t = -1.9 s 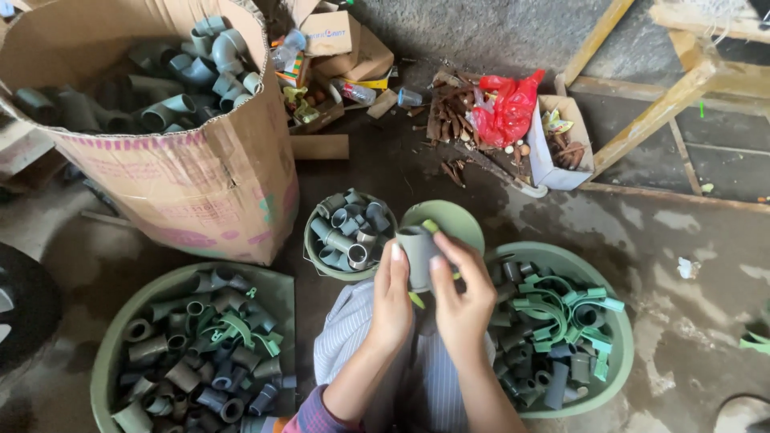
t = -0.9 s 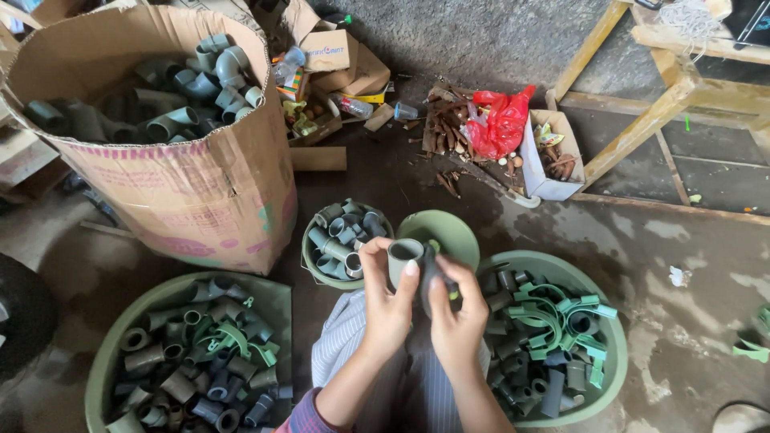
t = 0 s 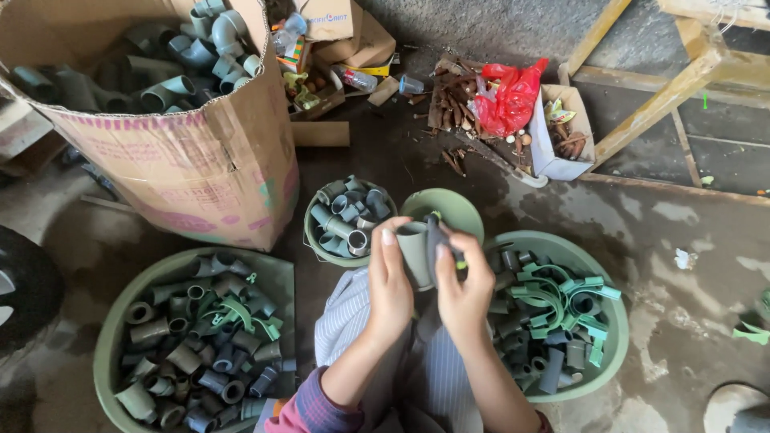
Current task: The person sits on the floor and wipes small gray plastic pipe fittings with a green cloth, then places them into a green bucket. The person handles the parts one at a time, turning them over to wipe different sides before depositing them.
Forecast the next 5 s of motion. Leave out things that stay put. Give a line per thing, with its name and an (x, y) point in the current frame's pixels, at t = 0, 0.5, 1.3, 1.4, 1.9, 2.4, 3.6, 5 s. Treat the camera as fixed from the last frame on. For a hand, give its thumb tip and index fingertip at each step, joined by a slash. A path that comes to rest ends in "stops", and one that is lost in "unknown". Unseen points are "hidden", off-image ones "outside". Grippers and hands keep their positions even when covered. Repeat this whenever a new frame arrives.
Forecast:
gray plastic pipe fitting: (415, 254) (418, 265) (415, 263) (425, 270) (415, 264) (402, 262) (405, 257) (369, 229)
dark gray and green cloth: (442, 253) (438, 272) (421, 280) (439, 270) (427, 281) (423, 276) (422, 282) (411, 253)
left hand: (386, 232)/(409, 217) (403, 238)/(419, 225) (395, 230)/(426, 231) (400, 237)/(429, 236) (389, 231)/(424, 226) (385, 226)/(406, 241) (386, 224)/(393, 255) (376, 216)/(362, 220)
right hand: (440, 249)/(442, 236) (438, 252)/(436, 237) (426, 283)/(418, 271) (436, 274)/(430, 261) (422, 284)/(417, 281) (417, 287)/(412, 260) (402, 277)/(415, 258) (408, 281)/(404, 270)

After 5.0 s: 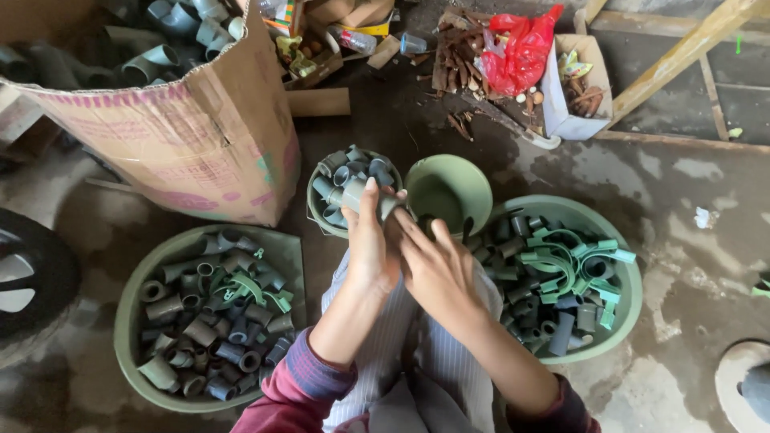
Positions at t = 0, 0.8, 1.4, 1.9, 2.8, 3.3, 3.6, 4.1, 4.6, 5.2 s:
gray plastic pipe fitting: (368, 200) (384, 219) (387, 204) (410, 206) (434, 221) (450, 240) (452, 247) (446, 249) (445, 233) (415, 244)
dark gray and green cloth: (411, 224) (402, 235) (403, 224) (437, 252) (450, 255) (455, 266) (460, 272) (462, 269) (440, 248) (441, 263)
left hand: (374, 185)/(361, 190) (367, 192)/(389, 198) (367, 185)/(395, 180) (408, 211)/(376, 191) (419, 242)/(419, 218) (427, 253)/(426, 222) (421, 252)/(415, 244) (419, 255)/(414, 254) (372, 230)/(374, 217) (432, 267)/(422, 217)
right hand: (409, 253)/(405, 241) (408, 240)/(393, 227) (406, 234)/(403, 217) (429, 234)/(426, 212) (439, 245)/(463, 229) (452, 271)/(451, 245) (461, 271)/(462, 242) (447, 267)/(480, 226) (441, 252)/(460, 215) (430, 250)/(426, 242)

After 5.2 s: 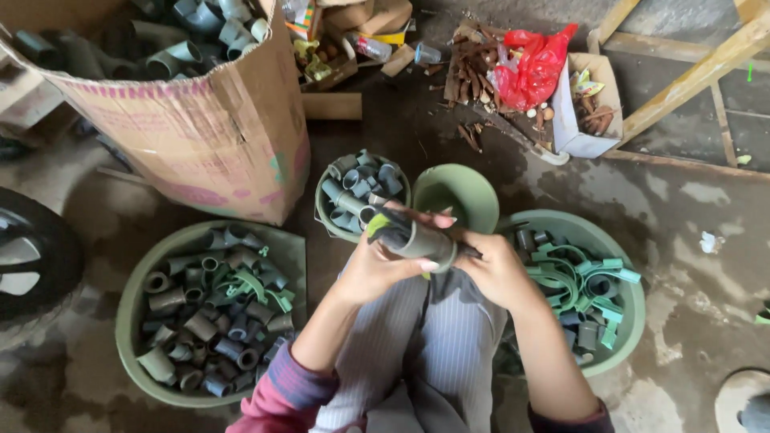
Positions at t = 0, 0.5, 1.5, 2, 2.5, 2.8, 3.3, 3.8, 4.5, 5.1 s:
gray plastic pipe fitting: (425, 243) (415, 214) (371, 195) (398, 217) (424, 239) (418, 225) (416, 222) (411, 221) (403, 219) (389, 226)
dark gray and green cloth: (448, 265) (448, 236) (447, 249) (423, 231) (442, 256) (441, 248) (440, 220) (411, 244) (435, 221) (424, 241)
left hand: (441, 266)/(433, 217) (417, 207)/(388, 178) (378, 184)/(382, 178) (377, 202)/(408, 213) (389, 223)/(409, 229) (386, 215)/(407, 203) (403, 234)/(416, 196) (402, 223)/(413, 172) (380, 202)/(402, 200) (361, 193)/(371, 194)
right hand: (437, 251)/(435, 243) (437, 225)/(441, 224) (453, 225)/(463, 210) (411, 253)/(430, 240) (453, 185)/(445, 183) (467, 196)/(454, 167) (449, 203)/(439, 197) (397, 229)/(399, 199) (424, 211)/(438, 190) (410, 242)/(426, 204)

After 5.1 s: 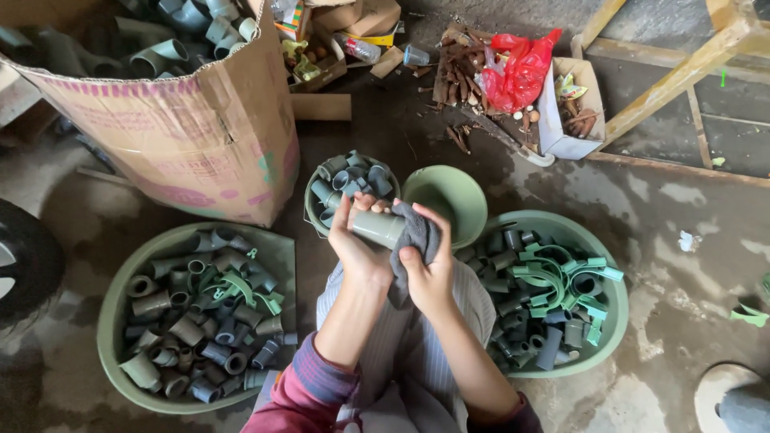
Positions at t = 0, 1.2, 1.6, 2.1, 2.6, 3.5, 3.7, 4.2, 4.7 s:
gray plastic pipe fitting: (378, 229) (391, 166) (354, 151) (361, 168) (361, 167) (354, 170) stops
dark gray and green cloth: (413, 243) (419, 195) (411, 187) (384, 191) (393, 194) (230, 278) (232, 318) (216, 306) (360, 198)
gray plastic pipe fitting: (185, 332) (185, 332) (185, 332) (185, 332) (185, 332) (185, 332) (185, 334) (188, 307) (303, 226)
left hand: (350, 197)/(360, 198) (392, 173)/(392, 143) (349, 150)/(335, 140) (354, 154)/(348, 147) (351, 156)/(351, 145) (191, 327)/(177, 328) (184, 341)/(161, 344) (182, 302)/(160, 311) (291, 241)/(269, 196)
right hand: (399, 244)/(415, 207) (411, 158)/(421, 155) (390, 166)/(403, 169) (370, 185)/(369, 172) (380, 176)/(384, 189) (210, 281)/(200, 281) (206, 324)/(196, 312) (186, 309)/(191, 294) (393, 143)/(380, 143)

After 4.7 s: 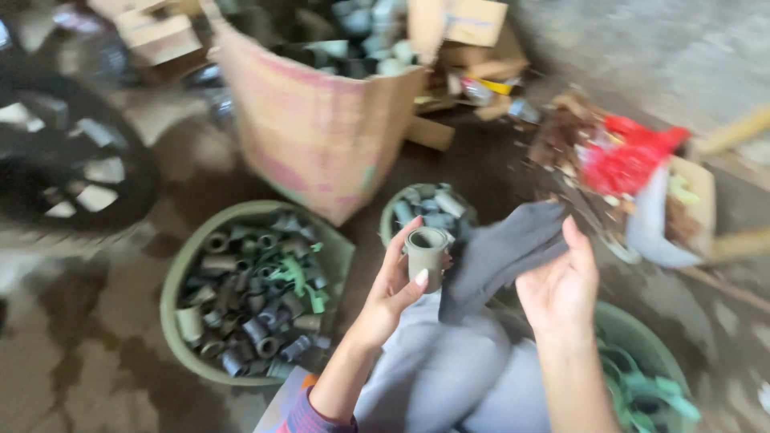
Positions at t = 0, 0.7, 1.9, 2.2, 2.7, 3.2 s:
dark gray and green cloth: (503, 253) (611, 384) (571, 382) (564, 393) (559, 393) (580, 402)
gray plastic pipe fitting: (425, 256) (534, 341) (514, 350) (511, 349) (510, 357) (522, 359)
left hand: (428, 275)/(416, 220) (574, 395)/(566, 334) (562, 399)/(557, 349) (554, 398)/(550, 353) (551, 409)/(544, 356) (563, 416)/(558, 356)
right hand: (566, 213)/(547, 207) (639, 384)/(631, 363) (565, 381)/(555, 360) (556, 394)/(558, 366) (550, 377)/(549, 371) (567, 385)/(586, 373)

